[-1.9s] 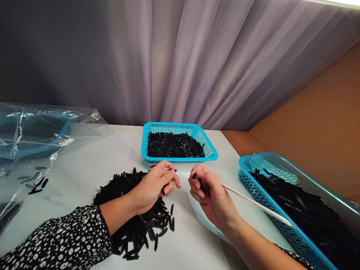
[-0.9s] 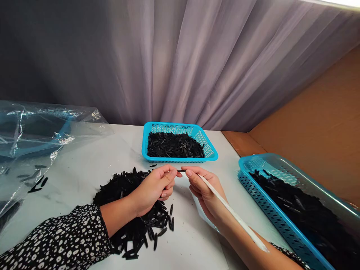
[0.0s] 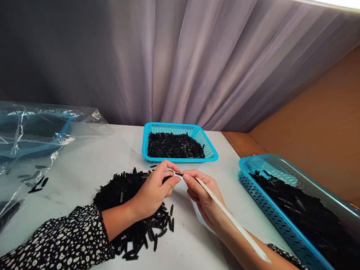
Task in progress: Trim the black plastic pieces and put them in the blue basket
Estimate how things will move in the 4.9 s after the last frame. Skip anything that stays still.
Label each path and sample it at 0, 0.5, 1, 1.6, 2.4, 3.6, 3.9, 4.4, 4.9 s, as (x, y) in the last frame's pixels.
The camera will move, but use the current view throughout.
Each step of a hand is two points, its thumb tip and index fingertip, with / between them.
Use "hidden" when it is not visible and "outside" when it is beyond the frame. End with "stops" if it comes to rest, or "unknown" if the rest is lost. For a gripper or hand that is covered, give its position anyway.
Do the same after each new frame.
craft knife with long white handle: (225, 211) (196, 160) (243, 231) (231, 238) (241, 229) (203, 237) (237, 227) (219, 220) (222, 229)
pink-handled thread snips: hidden (218, 214) hidden hidden hidden hidden hidden (210, 202) (210, 193)
small black plastic piece: hidden (172, 176) (176, 184) (178, 187) (178, 187) (177, 183) stops
left hand: (182, 174)/(178, 174) (178, 174)/(173, 176) (181, 179)/(173, 183) (181, 181)/(171, 186) (182, 183)/(174, 188) (181, 180)/(176, 188) (184, 181)/(176, 187) (183, 180)/(176, 187) (181, 179)/(175, 185)
right hand: (182, 175)/(177, 178) (182, 136)/(183, 138) (185, 190)/(193, 197) (184, 195)/(188, 205) (189, 185)/(190, 192) (184, 193)/(179, 200) (194, 180)/(192, 186) (210, 201)/(210, 201) (202, 192)/(192, 181)

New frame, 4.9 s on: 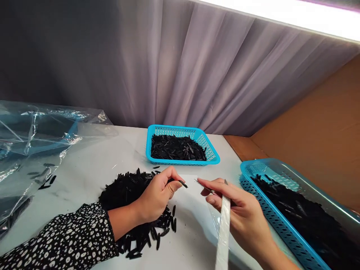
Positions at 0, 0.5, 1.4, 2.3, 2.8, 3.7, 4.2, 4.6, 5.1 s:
craft knife with long white handle: (224, 227) (199, 225) (206, 229) (200, 232) (223, 224) (207, 215) (187, 218) (198, 176) (194, 216)
pink-handled thread snips: (213, 193) (195, 191) (196, 194) (194, 196) (213, 187) (210, 195) (235, 208) stops
small black plastic piece: (183, 184) (182, 183) (185, 188) (184, 190) (187, 190) (181, 182) (181, 180) hidden hidden
left hand: (185, 179)/(178, 185) (184, 179)/(177, 186) (184, 181)/(178, 190) (187, 183)/(177, 193) (188, 182)/(182, 192) (186, 176)/(177, 182) (186, 177)/(175, 183) (171, 164)/(172, 175) (179, 172)/(179, 164)
right hand: (204, 192)/(196, 182) (195, 192)/(185, 182) (196, 194)/(188, 186) (196, 196)/(186, 189) (208, 185)/(200, 178) (204, 188)/(203, 191) (182, 187)/(178, 179) (196, 155)/(195, 158) (178, 180)/(173, 176)

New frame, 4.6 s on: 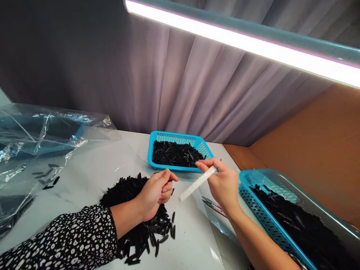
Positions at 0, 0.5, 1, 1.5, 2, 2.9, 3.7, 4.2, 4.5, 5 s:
craft knife with long white handle: (199, 182) (195, 220) (201, 217) (214, 219) (224, 216) (209, 220) (207, 215) (221, 212) (222, 209) (203, 237)
handful of black plastic pieces: (170, 181) (176, 183) (174, 182) (168, 186) (176, 179) (165, 191) (175, 178) (173, 182) (175, 180) (172, 185)
left hand: (173, 169)/(174, 180) (181, 177)/(181, 170) (186, 181)/(183, 184) (176, 173)/(179, 184) (180, 171)/(175, 186) (179, 176)/(178, 181) (183, 176)/(176, 180) (183, 179)/(176, 186) (182, 179)/(178, 186) (178, 176)/(177, 176)
right hand: (197, 161)/(196, 164) (179, 185)/(175, 181) (187, 180)/(184, 178) (190, 180)/(188, 187) (194, 178)/(191, 188) (186, 181)/(184, 186) (191, 177)/(192, 177) (188, 175)/(183, 178) (187, 176)/(185, 179) (180, 207)/(180, 211)

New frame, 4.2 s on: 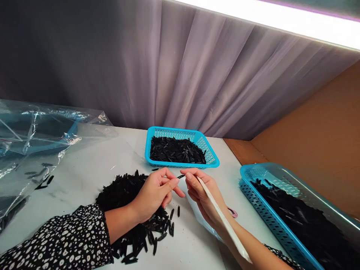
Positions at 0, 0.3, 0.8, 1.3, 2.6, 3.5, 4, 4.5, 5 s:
craft knife with long white handle: (220, 214) (221, 211) (200, 237) (216, 226) (217, 235) stops
small bunch of black plastic pieces: (182, 176) (183, 176) hidden hidden (185, 183) (199, 189) (203, 188) (198, 188) (190, 176)
left hand: (180, 177)/(173, 184) (179, 177)/(175, 184) (175, 174)/(174, 173) (178, 172)/(177, 183) (177, 173)/(175, 176) (180, 176)/(174, 181) (177, 179)/(172, 183) (177, 175)/(170, 182) (176, 173)/(180, 170)
right hand: (185, 172)/(181, 175) (184, 173)/(182, 177) (177, 205)/(177, 209) (183, 188)/(193, 197) (183, 180)/(187, 188) (181, 182)/(176, 181) (187, 180)/(183, 182) (185, 182)/(181, 179) (191, 172)/(193, 181)

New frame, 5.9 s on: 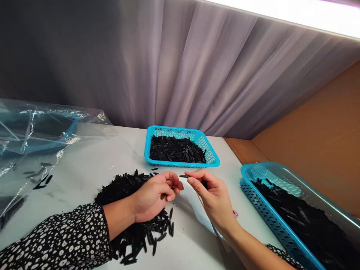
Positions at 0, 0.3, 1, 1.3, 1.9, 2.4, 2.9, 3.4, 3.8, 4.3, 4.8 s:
handful of black plastic pieces: (164, 196) (168, 186) (173, 182) (174, 183) (172, 182) (174, 181) (174, 177) (175, 179) (174, 181) (169, 184) (177, 178)
small bunch of black plastic pieces: (194, 179) (189, 176) (195, 188) (196, 190) (193, 184) (195, 184) (195, 183) (199, 187) (198, 188) (196, 182) (196, 181)
left hand: (175, 197)/(177, 185) (184, 180)/(178, 182) (179, 171)/(172, 180) (180, 173)/(173, 181) (176, 172)/(175, 176) (177, 171)/(171, 180) (175, 174)/(172, 176) (178, 174)/(172, 179) (178, 177)/(174, 182) (183, 178)/(172, 173) (182, 177)/(181, 173)
right hand: (187, 176)/(184, 176) (192, 174)/(192, 185) (193, 171)/(191, 183) (177, 183)/(175, 185) (182, 180)/(181, 184) (184, 181)/(182, 180) (185, 180)/(183, 180) (193, 173)/(192, 178) (183, 182)/(178, 180) (187, 179)/(183, 177) (189, 177)/(185, 180)

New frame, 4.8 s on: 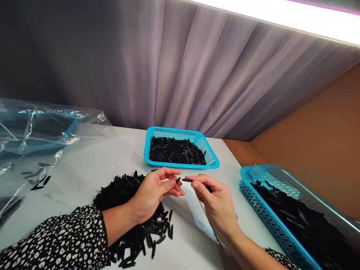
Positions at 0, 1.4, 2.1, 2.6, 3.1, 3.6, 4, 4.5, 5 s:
craft knife with long white handle: (213, 229) (213, 229) (213, 229) (213, 229) (209, 224) (242, 206) (233, 215) (216, 219) (212, 223)
left hand: (182, 179)/(181, 174) (171, 195)/(174, 204) (176, 176)/(176, 174) (176, 173)/(172, 177) (182, 179)/(174, 179) (181, 179)/(174, 180) (181, 181)/(174, 182) (180, 183)/(176, 184) (179, 185)/(176, 185)
right hand: (189, 179)/(185, 181) (187, 183)/(182, 180) (175, 179)/(175, 182) (193, 154)/(186, 153) (204, 208)/(202, 208) (219, 179)/(210, 171) (197, 186)/(198, 182) (191, 194)/(191, 199) (189, 195)/(185, 201)

